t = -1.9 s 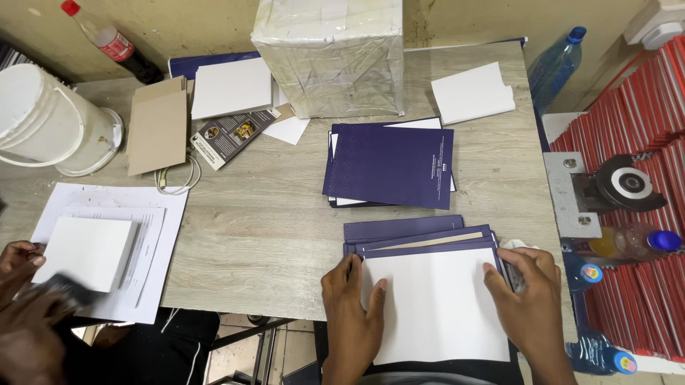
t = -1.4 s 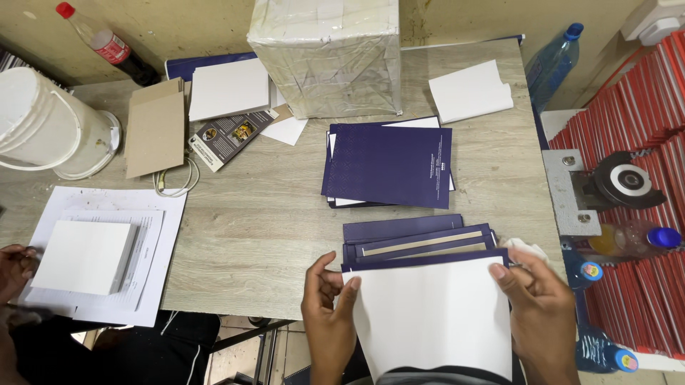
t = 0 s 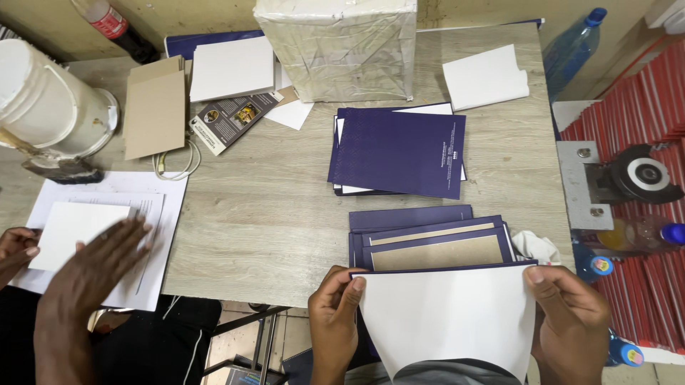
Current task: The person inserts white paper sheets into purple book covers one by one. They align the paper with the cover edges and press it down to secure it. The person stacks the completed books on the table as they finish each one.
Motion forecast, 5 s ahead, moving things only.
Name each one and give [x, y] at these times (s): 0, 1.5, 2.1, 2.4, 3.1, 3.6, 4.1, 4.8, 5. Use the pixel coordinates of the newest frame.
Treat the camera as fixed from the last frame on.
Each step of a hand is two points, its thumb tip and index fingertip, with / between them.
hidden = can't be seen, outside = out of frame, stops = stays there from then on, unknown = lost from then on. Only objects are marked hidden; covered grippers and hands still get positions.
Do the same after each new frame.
white paper sheet: [445, 319] [419, 283] [441, 269] [435, 289] [438, 281] [446, 279] [435, 274] [444, 270] [444, 277]
purple book cover: [444, 268] [422, 281] [441, 269] [435, 289] [437, 281] [445, 279] [434, 274] [443, 270] [444, 277]
white cloth with red dots: [535, 248] [535, 248] [535, 248] [524, 264] [466, 248] [466, 287] [485, 260] [426, 317] [474, 271]
left hand: [361, 285]/[370, 282] [331, 257]/[338, 252] [364, 291]/[359, 260] [466, 292]/[444, 238] [402, 257]/[366, 223] [390, 253]/[374, 228] [483, 344]/[455, 292] [494, 359]/[498, 327] [407, 238]/[368, 218]
right hand: [533, 274]/[527, 284] [497, 304]/[504, 330] [533, 313]/[526, 319] [542, 253]/[548, 262] [491, 242]/[491, 263] [496, 279]/[502, 301] [513, 259]/[531, 266] [429, 328]/[434, 311] [478, 259]/[498, 289]

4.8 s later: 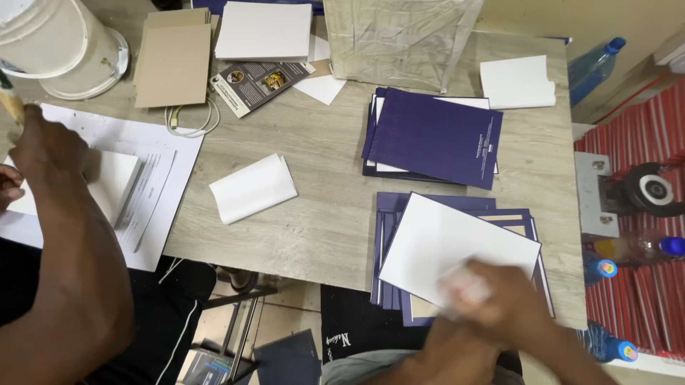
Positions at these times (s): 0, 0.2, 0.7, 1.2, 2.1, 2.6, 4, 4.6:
white paper sheet: [458, 257] [460, 263] [451, 257] [437, 150] stops
purple book cover: [458, 257] [460, 263] [451, 257] [437, 150] stops
white paper sheet: [253, 188] [253, 188] [253, 188] [253, 188] [454, 304] [471, 274] [489, 288] [481, 292]
purple book cover: [422, 310] [422, 310] [422, 310] [422, 310] [422, 310] [454, 227] [477, 241] [468, 248]
white cloth with red dots: [464, 289] [498, 256] [548, 249] [567, 245] [636, 232] stops
left hand: [509, 340]/[512, 312] [434, 219]/[396, 196] [405, 191]/[393, 213] [276, 145]/[275, 121] [412, 287]/[407, 287] [405, 258]/[389, 238] [409, 256]/[391, 289] [395, 255]/[399, 282]
right hand: [449, 307]/[452, 292] [495, 249]/[507, 280] [546, 234]/[542, 225] [504, 145]/[517, 126] [499, 319]/[501, 316] [522, 251]/[525, 240] [555, 253]/[557, 254] [550, 246]/[540, 270]

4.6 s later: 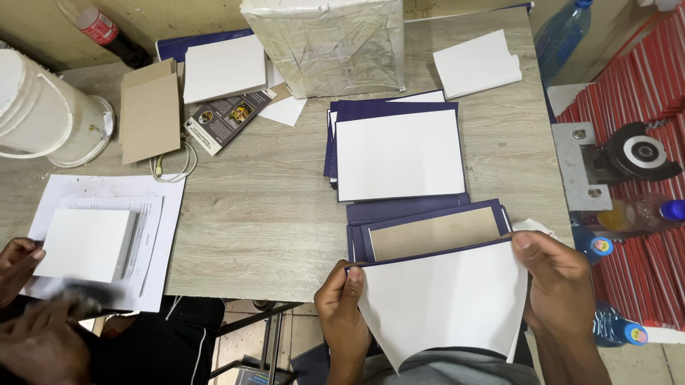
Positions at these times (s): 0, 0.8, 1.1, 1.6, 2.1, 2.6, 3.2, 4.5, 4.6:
white paper sheet: [443, 302] [438, 232] [457, 259] [434, 259] [435, 260] [448, 259] [448, 259] hidden hidden
purple book cover: [437, 253] [438, 232] [457, 259] [436, 259] [437, 260] [448, 259] [448, 259] [396, 147] [397, 142]
white cloth with red dots: [533, 228] [533, 228] [539, 237] [479, 205] [334, 304] [418, 279] [524, 313] [555, 243] [555, 243]
left hand: [358, 274]/[367, 299] [374, 286]/[375, 276] [427, 261]/[401, 222] [509, 327]/[494, 265] [477, 317]/[476, 262] [368, 219]/[402, 207] [355, 226]/[392, 210] [353, 178]/[341, 159] [351, 185]/[339, 169]
right hand: [519, 240]/[514, 266] [535, 278]/[527, 251] [537, 253]/[547, 235] [494, 222]/[507, 221] [372, 294]/[391, 286] [434, 309]/[437, 290] [539, 337]/[538, 322] [455, 176]/[462, 173] [460, 176]/[468, 166]

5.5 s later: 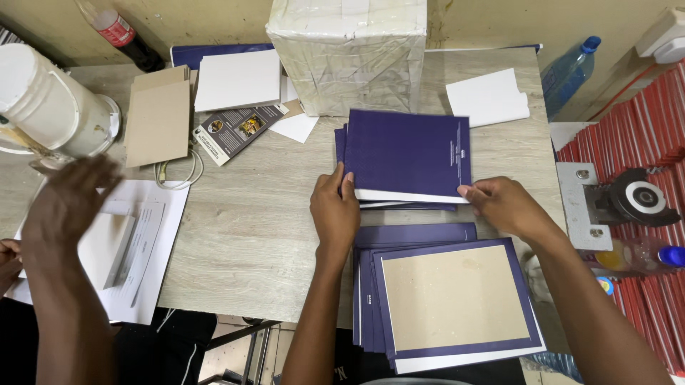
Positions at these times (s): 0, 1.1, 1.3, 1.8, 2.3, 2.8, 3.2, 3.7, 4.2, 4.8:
white paper sheet: hidden hidden hidden hidden hidden hidden hidden [218, 212] [244, 226] [321, 347]
purple book cover: [456, 298] [435, 293] [436, 297] [440, 311] [433, 314] [521, 226] [514, 264] [458, 307] [456, 300] [456, 300]
stack of purple book covers: [443, 296] [429, 293] [429, 300] [413, 302] stops
left hand: [346, 182]/[340, 171] [400, 319]/[356, 276] [401, 321]/[357, 277] [422, 373]/[370, 290] [400, 361]/[362, 294] [407, 364]/[365, 268] [421, 370]/[372, 282] [341, 338]/[323, 286] [261, 209]/[261, 202] [307, 322]/[319, 326]
right hand: [469, 198]/[472, 217] [483, 314]/[512, 278] [490, 318]/[515, 281] [509, 315]/[521, 295] [499, 318]/[510, 285] [588, 253]/[599, 219] [579, 278]/[588, 253] [524, 297]/[528, 277] [542, 300]/[549, 285] [409, 344]/[409, 317]

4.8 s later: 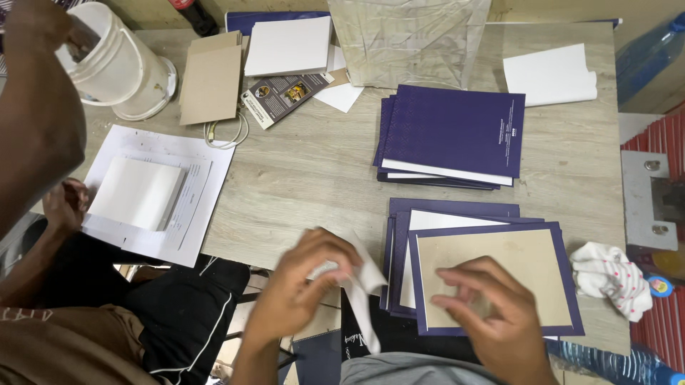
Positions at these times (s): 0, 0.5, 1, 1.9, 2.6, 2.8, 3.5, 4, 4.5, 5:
white paper sheet: [362, 287] [490, 315] [499, 282] [503, 303] [499, 318] [498, 318] [490, 246] [496, 269] [507, 276] hidden
purple book cover: [496, 278] [496, 278] [481, 229] [495, 248] [491, 261] [491, 261] [478, 242] [488, 268] [498, 275] [488, 274]
stack of purple book covers: [462, 246] [462, 246] [462, 246] [462, 246] [462, 246] [462, 246] [462, 246] [462, 246] [462, 246] [500, 265]
left hand: [343, 275]/[355, 280] [400, 269]/[397, 275] [425, 269]/[406, 244] [411, 265]/[410, 268] [396, 267]/[387, 301] [395, 268]/[389, 302] [412, 276]/[416, 282] [413, 289]/[405, 259] [412, 282]/[414, 253] [403, 264]/[388, 232]
right hand: [442, 310]/[445, 283] [569, 299]/[579, 317] [547, 253]/[558, 232] [593, 269]/[598, 272] [595, 278]/[594, 281] [593, 279]/[594, 279] [577, 296]/[554, 295] [566, 338]/[574, 315] [561, 336]/[561, 334] [589, 314]/[566, 276]

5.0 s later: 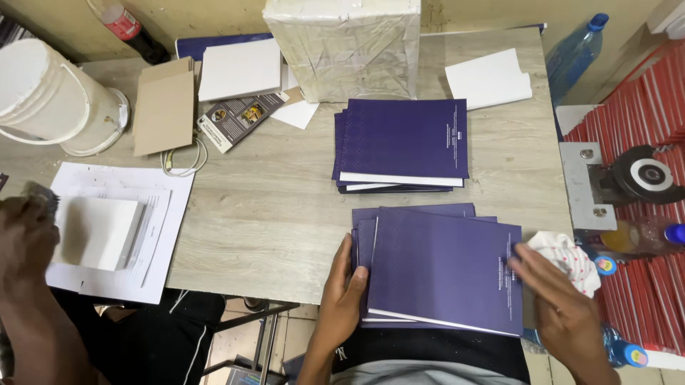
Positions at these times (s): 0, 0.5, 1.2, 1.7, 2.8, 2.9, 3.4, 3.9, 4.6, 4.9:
purple book cover: [445, 271] [434, 316] [447, 343] hidden [400, 124] [405, 133] [402, 143] [429, 329] [435, 308] hidden
stack of purple book covers: [433, 267] [426, 302] [429, 294] [398, 229] [387, 119] [392, 125] [389, 132] [414, 315] [416, 289] [400, 208]
stack of purple book covers: [400, 148] [400, 148] [400, 148] [400, 148] [400, 148] [400, 148] [383, 176] [402, 270] [390, 209] [409, 171]
left hand: [363, 272]/[349, 240] [380, 315]/[348, 283] [382, 347]/[346, 280] [377, 291]/[346, 203] [369, 101]/[334, 122] [369, 103]/[342, 124] [360, 111]/[361, 124] [362, 316]/[346, 293] [166, 172]/[166, 132] [365, 274]/[328, 177]
right hand: [541, 296]/[517, 263] [487, 313]/[484, 302] [490, 360]/[499, 303] [464, 292]/[497, 199] [430, 95]/[467, 107] [421, 91]/[469, 94] [442, 113]/[439, 135] unknown

